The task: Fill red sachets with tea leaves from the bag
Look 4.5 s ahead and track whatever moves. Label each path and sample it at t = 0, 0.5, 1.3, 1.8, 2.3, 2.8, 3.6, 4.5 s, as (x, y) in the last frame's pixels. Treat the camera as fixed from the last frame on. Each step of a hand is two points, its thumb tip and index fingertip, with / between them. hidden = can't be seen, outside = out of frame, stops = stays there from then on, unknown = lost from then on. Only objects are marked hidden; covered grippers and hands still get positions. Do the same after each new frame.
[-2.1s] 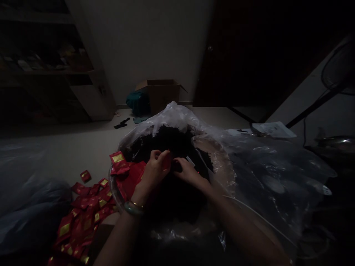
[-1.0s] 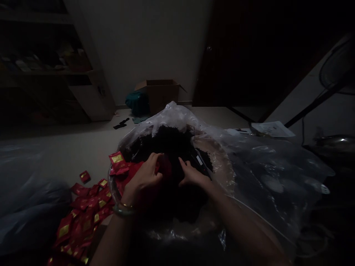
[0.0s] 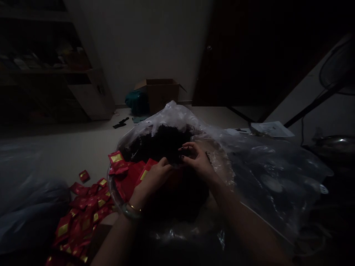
red foil sachet: (172, 176) (173, 178) (165, 169) (167, 169) (170, 173) (171, 173) (171, 172) (175, 171)
left hand: (171, 170)/(178, 169) (172, 170)/(173, 173) (159, 160)/(163, 161) (161, 164)/(165, 165) (167, 168)/(172, 168) (168, 166)/(173, 164) (168, 164)/(170, 165) (176, 164)/(172, 161)
right hand: (180, 158)/(182, 147) (175, 166)/(175, 153) (179, 186)/(177, 162) (178, 171)/(175, 167) (182, 156)/(181, 153) (176, 163)/(171, 149) (174, 168)/(168, 158) (177, 157)/(180, 160)

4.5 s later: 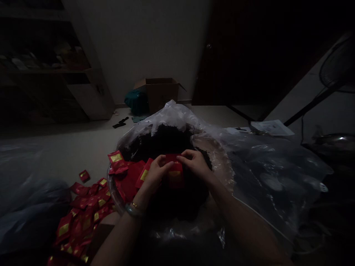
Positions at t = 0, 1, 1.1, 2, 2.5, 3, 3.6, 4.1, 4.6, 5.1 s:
red foil sachet: (174, 171) (176, 165) (177, 167) (178, 175) (177, 175) (176, 180) (172, 168) (173, 177) (170, 170) (170, 169)
left hand: (176, 164)/(171, 160) (179, 182)/(179, 173) (178, 186)/(178, 178) (184, 189)/(185, 178) (182, 187)/(183, 173) (181, 192)/(182, 177) (180, 167)/(178, 164) (175, 162)/(176, 165) (178, 166)/(176, 162) (177, 165)/(176, 162)
right hand: (176, 157)/(180, 160) (180, 158)/(182, 161) (180, 158)/(183, 163) (181, 183)/(181, 180) (181, 180)/(178, 174) (186, 182)/(185, 175) (176, 165)/(175, 162) (176, 159)/(178, 162) (193, 160)/(194, 154) (196, 172)/(196, 159)

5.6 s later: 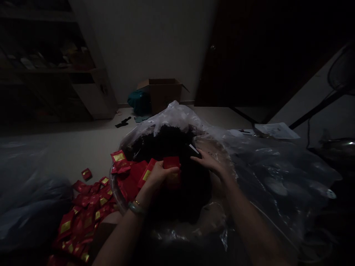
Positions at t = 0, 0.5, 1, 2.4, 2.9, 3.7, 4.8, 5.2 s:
red foil sachet: (172, 171) (176, 179) (179, 177) (176, 175) (176, 174) (172, 170) (180, 180) (194, 156)
black corded heat sealer: (194, 150) (181, 165) (184, 161) (182, 159) (181, 160) (187, 160) (188, 162) (189, 163)
left hand: (181, 169)/(179, 164) (186, 179)/(185, 171) (184, 191)/(185, 178) (185, 179)/(182, 171) (185, 177)/(182, 170) (173, 157)/(172, 159) (174, 160)/(175, 162) (164, 164)/(165, 165)
right hand: (191, 159)/(190, 152) (182, 171)/(177, 166) (185, 166)/(180, 160) (184, 166)/(180, 160) (184, 165)/(179, 161) (186, 164)/(188, 162) (180, 163)/(179, 165) (198, 149)/(201, 135)

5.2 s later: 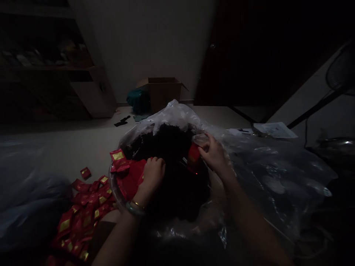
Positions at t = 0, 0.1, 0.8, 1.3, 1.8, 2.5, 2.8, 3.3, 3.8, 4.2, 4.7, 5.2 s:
red foil sachet: (194, 154) (189, 149) hidden hidden hidden hidden hidden hidden hidden hidden hidden hidden
red foil sachet: (144, 174) (144, 174) (164, 167) (168, 177) (171, 170) (180, 167) (188, 156) (178, 161) (163, 156) stops
left hand: (164, 163)/(165, 164) (164, 165)/(163, 165) (167, 162)/(164, 151) (168, 160)/(163, 155) (172, 160)/(172, 162) (173, 162)/(176, 166) (178, 170)/(179, 155) (173, 164)/(172, 154) (166, 158)/(159, 147) stops
right hand: (197, 148)/(200, 134) (192, 149)/(199, 130) (171, 166)/(166, 153) (172, 161)/(166, 158) (173, 163)/(172, 165) (169, 172)/(179, 180) (179, 155)/(173, 160) (180, 154)/(166, 165) (177, 181)/(178, 170) (174, 200)/(162, 171) (177, 169)/(175, 156) (171, 189)/(162, 163)

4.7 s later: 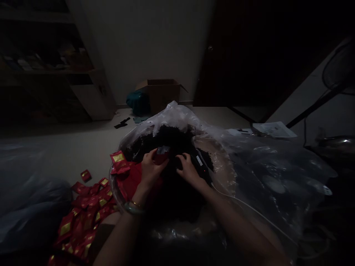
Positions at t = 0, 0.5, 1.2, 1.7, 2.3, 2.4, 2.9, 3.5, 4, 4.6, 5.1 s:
red foil sachet: (161, 157) (160, 157) (163, 158) (167, 159) (171, 163) (171, 164) (167, 161) (163, 159) (163, 159) (169, 161) (172, 163)
left hand: (166, 159)/(159, 149) (165, 159)/(158, 149) (167, 160)/(160, 150) (170, 162)/(164, 151) (175, 169)/(173, 156) (175, 169)/(172, 156) (172, 164)/(165, 153) (169, 162)/(162, 151) (169, 162)/(162, 152) (172, 166)/(167, 153) (174, 168)/(171, 155)
right hand: (178, 170)/(175, 157) (172, 190)/(162, 164) (177, 176)/(169, 172) (180, 154)/(180, 153) (199, 140)/(183, 138) (198, 141)/(180, 137) (187, 191)/(186, 161) (193, 187)/(186, 158) (184, 179)/(181, 152) (185, 158)/(182, 150) (183, 158)/(177, 150)

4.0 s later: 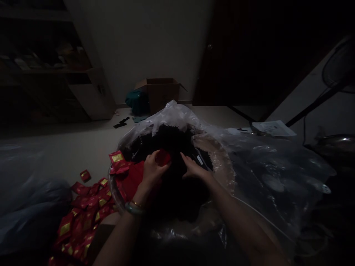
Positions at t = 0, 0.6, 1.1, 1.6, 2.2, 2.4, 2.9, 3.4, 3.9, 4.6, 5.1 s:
red foil sachet: (163, 159) (168, 161) (171, 162) (175, 166) (173, 169) (177, 173) (176, 173) (181, 175) (178, 175) stops
left hand: (169, 162)/(161, 151) (171, 165)/(166, 153) (173, 168)/(171, 155) (176, 170)/(177, 161) (169, 165)/(171, 165) (171, 169)/(174, 167) (173, 170)/(173, 173) (177, 171)/(177, 174) (174, 172)/(178, 172) (174, 169)/(176, 172) (172, 167)/(173, 164)
right hand: (184, 178)/(180, 152) (185, 158)/(182, 149) (182, 158)/(176, 150) (183, 159)/(177, 155) (179, 168)/(176, 161) (188, 183)/(181, 167) (197, 203)/(190, 181) (192, 183)/(188, 176) (181, 154)/(181, 151) (176, 160)/(171, 155) (177, 169)/(175, 169)

